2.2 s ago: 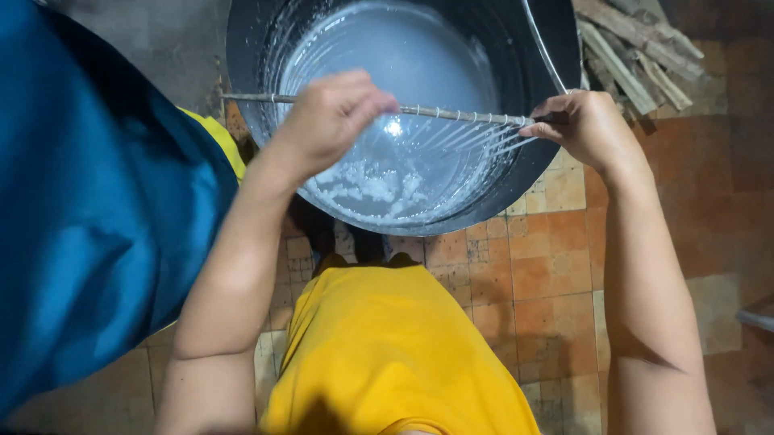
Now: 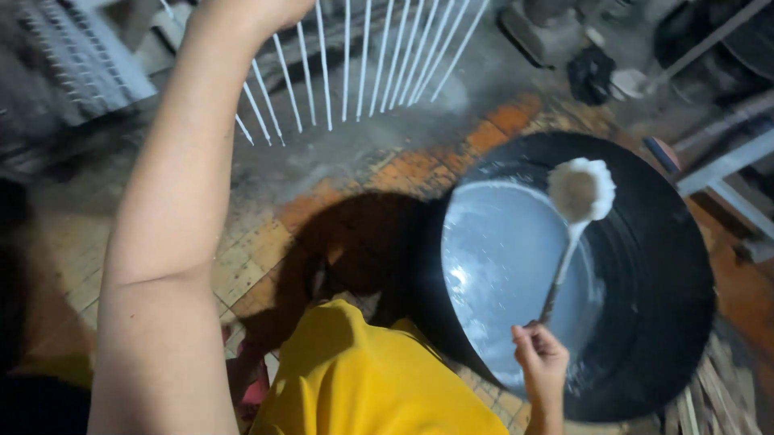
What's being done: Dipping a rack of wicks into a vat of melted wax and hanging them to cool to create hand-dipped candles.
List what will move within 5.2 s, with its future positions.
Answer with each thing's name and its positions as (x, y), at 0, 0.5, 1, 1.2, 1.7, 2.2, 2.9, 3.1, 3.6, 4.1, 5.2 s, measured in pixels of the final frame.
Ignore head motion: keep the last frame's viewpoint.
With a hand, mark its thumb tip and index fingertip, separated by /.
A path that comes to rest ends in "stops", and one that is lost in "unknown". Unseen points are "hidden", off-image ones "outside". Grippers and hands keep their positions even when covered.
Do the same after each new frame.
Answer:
wooden rod with hanging wicks: hidden hidden outside outside outside outside (157, 28) (148, 41) (149, 71) (150, 74) (126, 91)
wax-coated metal ladle: (571, 242) (422, 75) outside outside outside outside outside outside outside outside outside
right hand: (516, 329)/(520, 348) (392, 160)/(401, 180) outside outside outside outside (344, 2)/(346, 5) (335, 6)/(338, 6) (325, 22)/(326, 20) (317, 22)/(320, 24) outside

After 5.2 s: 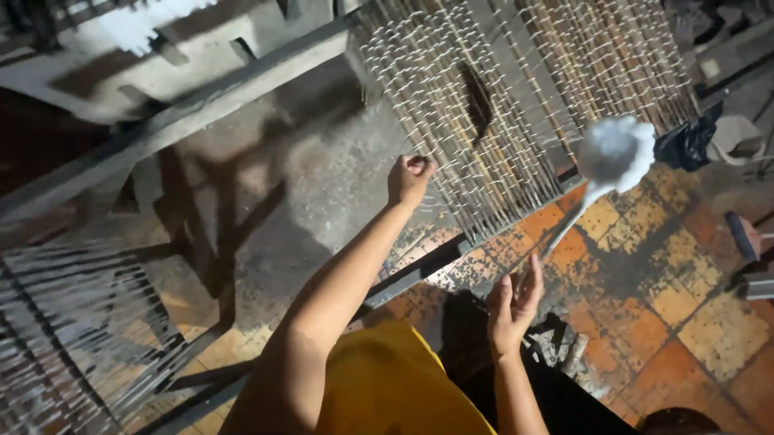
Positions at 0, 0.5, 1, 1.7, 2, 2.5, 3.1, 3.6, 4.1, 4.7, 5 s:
wooden rod with hanging wicks: (414, 145) (379, 164) outside outside outside outside outside outside outside outside outside
wax-coated metal ladle: (583, 205) (601, 232) outside outside outside outside outside outside outside outside outside
left hand: (434, 165)/(421, 163) (390, 181)/(380, 176) outside outside outside outside outside outside outside outside outside
right hand: (506, 280)/(534, 256) (524, 297)/(521, 290) outside outside outside outside outside outside outside outside outside

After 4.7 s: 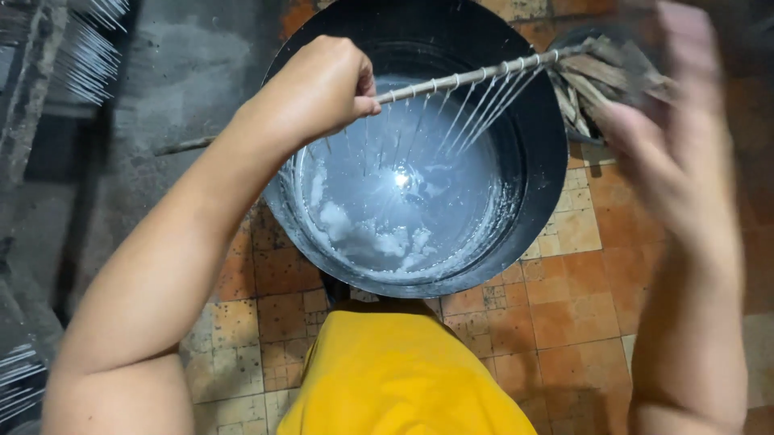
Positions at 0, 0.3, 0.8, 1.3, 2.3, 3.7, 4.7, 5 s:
wooden rod with hanging wicks: (377, 99) (366, 68) (362, 26) (373, 26) (386, 25) (405, 78) (392, 171) (391, 175)
wax-coated metal ladle: (669, 127) (711, 170) (393, 118) (463, 180) (379, 195) (440, 172) (486, 162) (490, 134)
left hand: (379, 113)/(367, 114) (373, 77)/(363, 75) (366, 32)/(358, 25) (380, 30)/(366, 25) (398, 31)/(385, 21) (396, 88)/(391, 81) (389, 173)/(385, 171) (386, 177)/(381, 178)
right hand: (608, 111)/(663, 7) (708, 287)/(714, 246) (417, 147)/(399, 129) (485, 192)/(467, 187) (396, 205)/(385, 201) (473, 197)/(451, 185) (499, 215)/(494, 207) (482, 190)/(486, 190)

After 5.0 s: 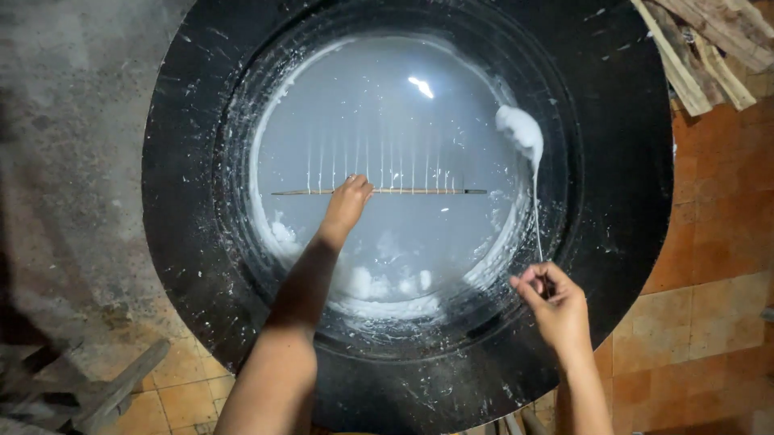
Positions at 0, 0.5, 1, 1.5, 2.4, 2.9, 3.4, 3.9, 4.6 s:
wooden rod with hanging wicks: (377, 191) (376, 190) (376, 191) (393, 176) (398, 409) (361, 407) (370, 398) (377, 405) (397, 397)
wax-coated metal ladle: (535, 193) (535, 164) (560, 165) (647, 103) outside (742, 291) (687, 321) (689, 348) (668, 339)
left hand: (370, 192)/(364, 196) (368, 195)/(366, 195) (367, 195)/(364, 196) (381, 182)/(372, 176) (396, 410)/(374, 402) outside outside outside/(441, 412) (420, 425)/(410, 391)
right hand: (515, 285)/(523, 289) (514, 263)/(507, 265) (542, 259)/(546, 233) (544, 240)/(554, 218) outside/(650, 401) (601, 405)/(623, 373) (583, 423)/(600, 385) outside/(612, 406) (598, 432)/(611, 406)

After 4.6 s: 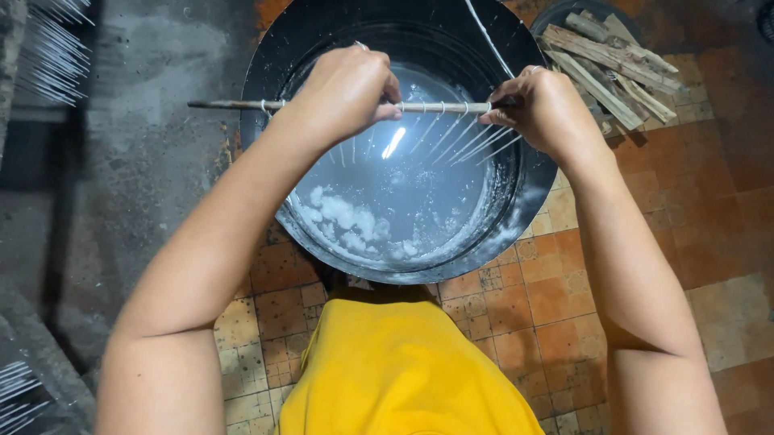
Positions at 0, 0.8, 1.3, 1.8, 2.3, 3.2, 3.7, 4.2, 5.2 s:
wooden rod with hanging wicks: (387, 106) (380, 74) (367, 25) (377, 20) (380, 27) (381, 127) (382, 156) (379, 155) (383, 96)
wax-coated metal ladle: (481, 30) (669, 134) (387, 102) (414, 171) (421, 98) (466, 184) (457, 118) (469, 106) (498, 18)
left hand: (399, 118)/(393, 102) (383, 83)/(377, 76) (370, 34)/(361, 29) (378, 29)/(371, 23) (382, 35)/(377, 25) (381, 127)/(377, 129) (379, 157)/(375, 160) (379, 156)/(377, 158) (378, 99)/(373, 97)
right hand: (483, 114)/(489, 106) (652, 254)/(673, 212) (404, 127)/(395, 121) (443, 190)/(424, 185) (443, 122)/(430, 116) (505, 226)/(478, 207) (457, 173)/(456, 175) (471, 162)/(462, 158) (483, 95)/(491, 98)

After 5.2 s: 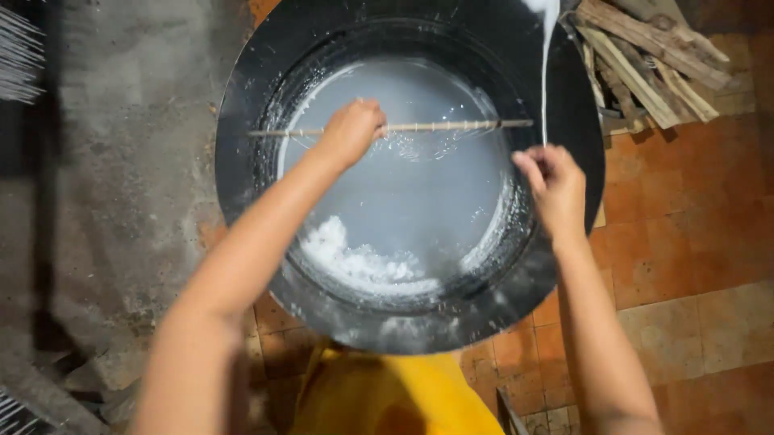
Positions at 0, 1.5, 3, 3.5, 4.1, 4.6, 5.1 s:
wooden rod with hanging wicks: (389, 128) (377, 191) (395, 118) (384, 155) (387, 174) stops
wax-coated metal ladle: (545, 60) hidden (540, 84) (537, 122) (487, 142) stops
left hand: (383, 132)/(377, 130) (432, 212)/(416, 196) (390, 126)/(388, 115) (383, 158)/(381, 155) (384, 177)/(382, 176) stops
right hand: (515, 157)/(524, 159) (547, 214)/(559, 192) (519, 203)/(521, 174) (497, 217)/(501, 215) (478, 226)/(474, 226) (472, 228)/(470, 226) (469, 224)/(475, 225)

